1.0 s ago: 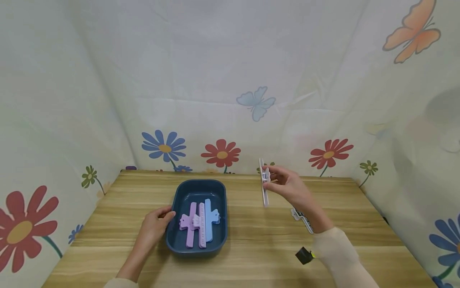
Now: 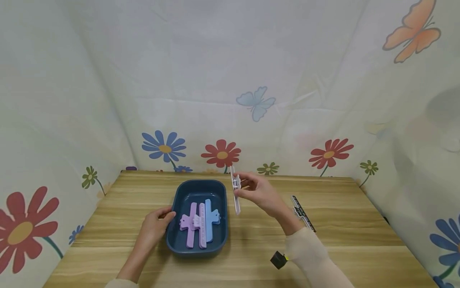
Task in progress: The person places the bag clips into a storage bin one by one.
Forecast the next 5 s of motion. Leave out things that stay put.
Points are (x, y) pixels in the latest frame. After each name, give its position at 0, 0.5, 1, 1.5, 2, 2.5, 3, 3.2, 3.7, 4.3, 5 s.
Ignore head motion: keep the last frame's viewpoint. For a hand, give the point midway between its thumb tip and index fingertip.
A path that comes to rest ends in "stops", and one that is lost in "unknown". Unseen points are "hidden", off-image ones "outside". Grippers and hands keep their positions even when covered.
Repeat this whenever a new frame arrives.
white bag clip: (236, 189) (222, 193) (214, 197) (210, 200) (202, 221) stops
right hand: (229, 183) (216, 186) (208, 191) (204, 195) (205, 198) (206, 199) (205, 197) (208, 196) (221, 192) (235, 188) (255, 186)

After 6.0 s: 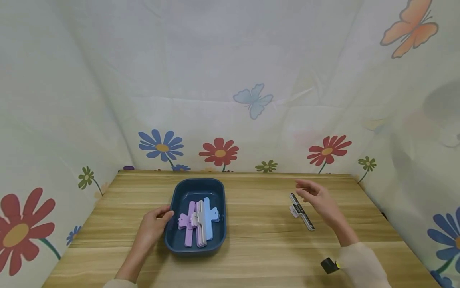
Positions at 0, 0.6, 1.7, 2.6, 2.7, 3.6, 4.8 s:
right hand: (290, 184) (305, 185) (301, 188) (292, 200) (291, 201) (287, 207) (287, 206)

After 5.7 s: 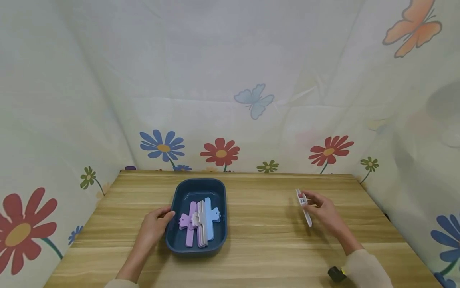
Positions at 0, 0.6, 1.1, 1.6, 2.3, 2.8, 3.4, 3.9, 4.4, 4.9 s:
black-and-white patterned bag clip: (304, 206) (310, 195) (315, 182) (320, 172) (322, 172) (316, 174) (299, 173) (275, 171) (254, 174) (229, 179)
right hand: (295, 196) (302, 185) (308, 172) (312, 163) (315, 163) (308, 165) (291, 164) (268, 163) (247, 166) (223, 171)

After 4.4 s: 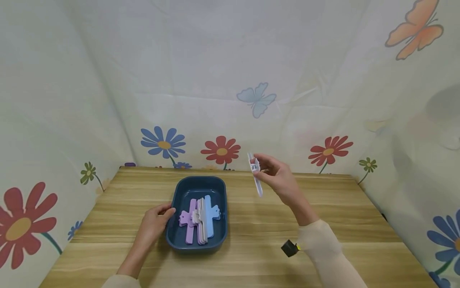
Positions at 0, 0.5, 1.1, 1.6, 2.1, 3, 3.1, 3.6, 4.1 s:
black-and-white patterned bag clip: (255, 173) (231, 177) (211, 182) (206, 182) (206, 186) (206, 210) (204, 216) stops
right hand: (248, 164) (224, 169) (205, 173) (201, 173) (201, 177) (201, 194) stops

